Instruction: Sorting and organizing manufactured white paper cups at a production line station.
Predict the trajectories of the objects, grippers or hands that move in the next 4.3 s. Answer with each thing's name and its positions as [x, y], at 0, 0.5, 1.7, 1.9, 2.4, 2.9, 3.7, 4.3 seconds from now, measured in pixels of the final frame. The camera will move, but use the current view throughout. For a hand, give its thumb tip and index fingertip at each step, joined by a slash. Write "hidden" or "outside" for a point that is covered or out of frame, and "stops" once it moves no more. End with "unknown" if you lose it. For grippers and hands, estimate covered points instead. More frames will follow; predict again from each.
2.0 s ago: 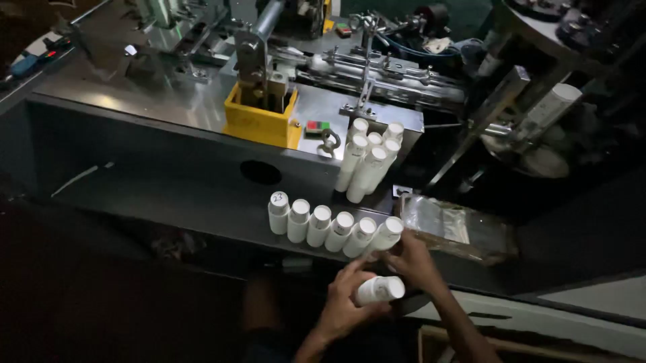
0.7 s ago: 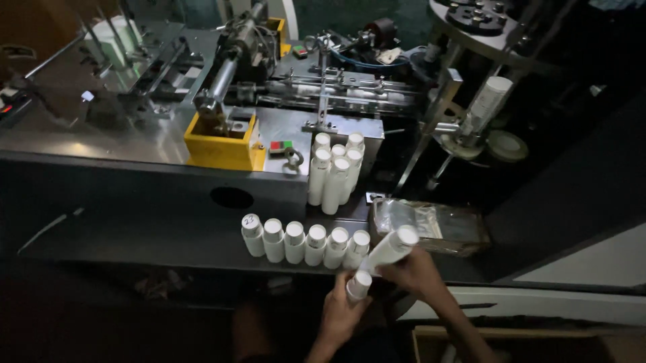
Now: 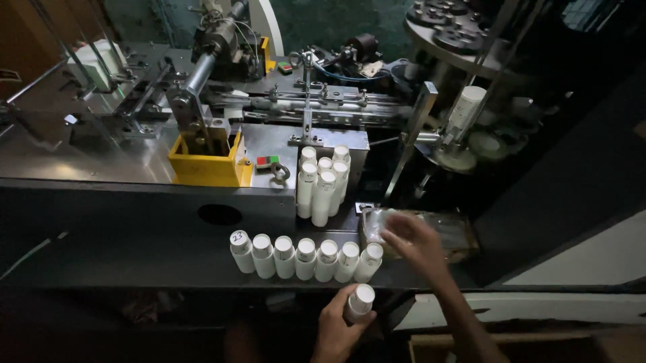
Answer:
stack of white paper cups: [359, 302] [329, 322] [397, 261] [395, 264] [388, 269] stops
short stack of white paper cups: [325, 188] [325, 182] [406, 252] [404, 252] [434, 250] [412, 271] [416, 265] [420, 260]
left hand: [374, 315]/[360, 286] [343, 333]/[330, 306] [403, 320]/[392, 296] [407, 317]/[397, 295] [404, 322]/[394, 301] [414, 329]/[406, 306] [406, 331]/[399, 312] [387, 331]/[380, 312]
right hand: [379, 238]/[384, 217] [316, 196]/[331, 173] [390, 277]/[396, 249] [394, 274]/[399, 238] [412, 267]/[424, 248] [402, 285]/[415, 257] [392, 277]/[394, 255] [401, 278]/[405, 253]

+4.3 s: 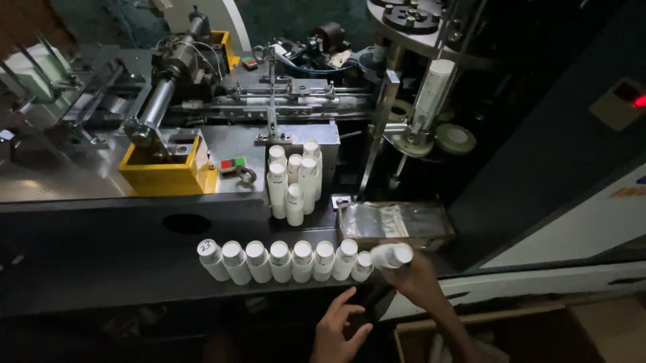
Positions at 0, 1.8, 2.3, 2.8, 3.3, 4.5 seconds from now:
stack of white paper cups: [362, 266] [362, 266] [362, 266] [362, 266] [362, 266] [375, 303]
clear plastic sleeve: hidden [365, 221] [351, 268] [334, 320] [365, 341] [375, 303]
right hand: [378, 273]/[381, 248] [369, 209]/[373, 202] [380, 267]/[379, 261] [366, 304]/[364, 295] [370, 333]/[375, 338] unknown

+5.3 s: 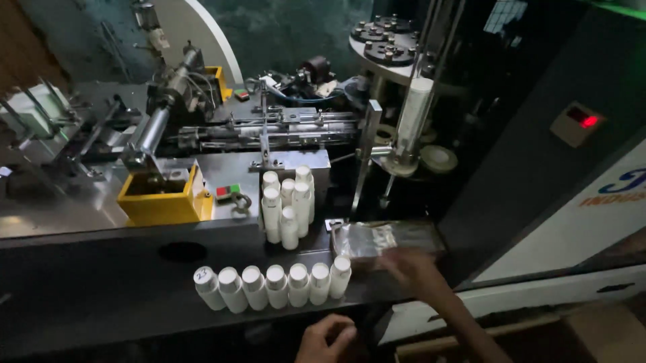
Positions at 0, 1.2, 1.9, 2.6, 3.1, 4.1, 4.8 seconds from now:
stack of white paper cups: [339, 276] [339, 276] [339, 276] [343, 292] [362, 341] hidden hidden
clear plastic sleeve: hidden [341, 323] [346, 310] [344, 291] [357, 333] hidden hidden
clear plastic sleeve: hidden hidden hidden hidden hidden [358, 242] [347, 275]
left hand: [352, 333]/[351, 327] [320, 312]/[315, 331] [328, 282]/[333, 279] [319, 301]/[317, 293] [345, 319]/[349, 320] [342, 343]/[345, 334] [298, 313]/[298, 315]
right hand: [383, 272]/[382, 266] [363, 310]/[356, 304] [357, 261]/[349, 270] [340, 316]/[337, 309] [346, 310]/[342, 314] [371, 252]/[370, 248] [391, 262]/[391, 251]

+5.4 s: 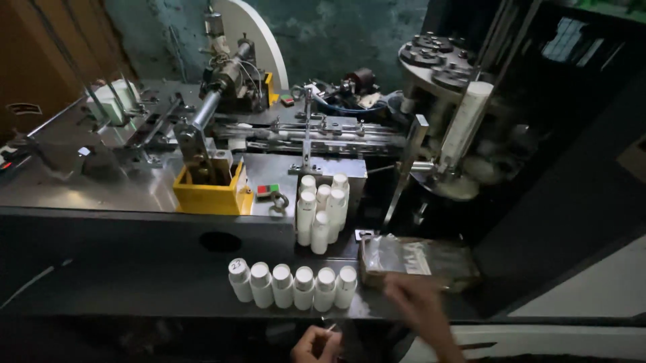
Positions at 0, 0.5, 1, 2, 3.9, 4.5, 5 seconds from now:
stack of white paper cups: [345, 287] [345, 287] [345, 287] [367, 342] hidden hidden hidden
clear plastic sleeve: [355, 315] [347, 356] [378, 325] [363, 336] hidden hidden hidden
clear plastic sleeve: hidden hidden hidden hidden [344, 318] [348, 319] [334, 295]
left hand: [337, 333]/[332, 341] [348, 326]/[343, 338] [341, 303]/[347, 302] [362, 341]/[367, 329] [327, 308]/[322, 322] [322, 295]/[328, 294] [319, 305]/[314, 307]
right hand: [385, 297]/[384, 281] [363, 353]/[354, 347] [373, 288]/[364, 296] [358, 315]/[352, 316] [369, 310]/[363, 302] [348, 285]/[344, 297] [340, 297]/[341, 293]

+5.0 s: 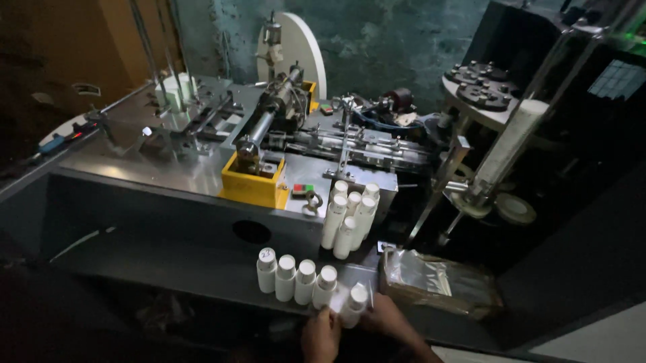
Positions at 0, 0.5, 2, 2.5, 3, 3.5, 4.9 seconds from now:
stack of white paper cups: [354, 305] [381, 346] hidden hidden hidden hidden hidden
stack of white paper cups: [324, 287] [324, 287] [324, 287] [324, 287] [324, 287] [327, 300] hidden
clear plastic sleeve: [354, 305] [377, 342] hidden hidden hidden hidden hidden
clear plastic sleeve: hidden hidden [371, 317] [353, 337] [351, 324] [329, 297] hidden
left hand: [338, 312]/[333, 314] [360, 340]/[359, 338] [357, 305]/[354, 317] [341, 315]/[338, 329] [324, 310]/[330, 314] [316, 304]/[310, 301] [369, 344]/[368, 337]
right hand: [359, 307]/[360, 304] [360, 308]/[355, 310] [390, 318]/[390, 304] [367, 332]/[360, 326] [363, 294]/[354, 305] [341, 299]/[339, 301] [424, 275]/[425, 260]

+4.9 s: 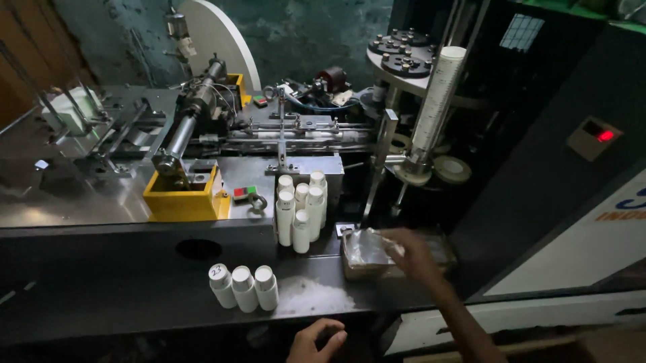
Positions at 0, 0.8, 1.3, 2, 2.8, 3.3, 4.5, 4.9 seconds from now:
stack of white paper cups: [266, 287] [266, 287] [266, 287] [266, 287] [267, 288] [287, 280] hidden hidden
clear plastic sleeve: [371, 245] [357, 250] [346, 318] [314, 335] [278, 287] [285, 281] hidden hidden
clear plastic sleeve: hidden hidden hidden hidden hidden hidden [370, 243] [345, 246]
left hand: [341, 335]/[339, 327] [356, 297]/[329, 250] [337, 298]/[332, 293] [311, 293]/[305, 314] [252, 295]/[249, 295] [263, 306]/[278, 298] [330, 329]/[327, 327] [335, 256]/[331, 254]
right hand: [384, 252]/[382, 237] [376, 259]/[369, 245] [349, 291]/[343, 280] [324, 328]/[311, 319] [272, 275]/[270, 279] [288, 299]/[284, 299] [379, 248]/[378, 247] [352, 267]/[349, 252]

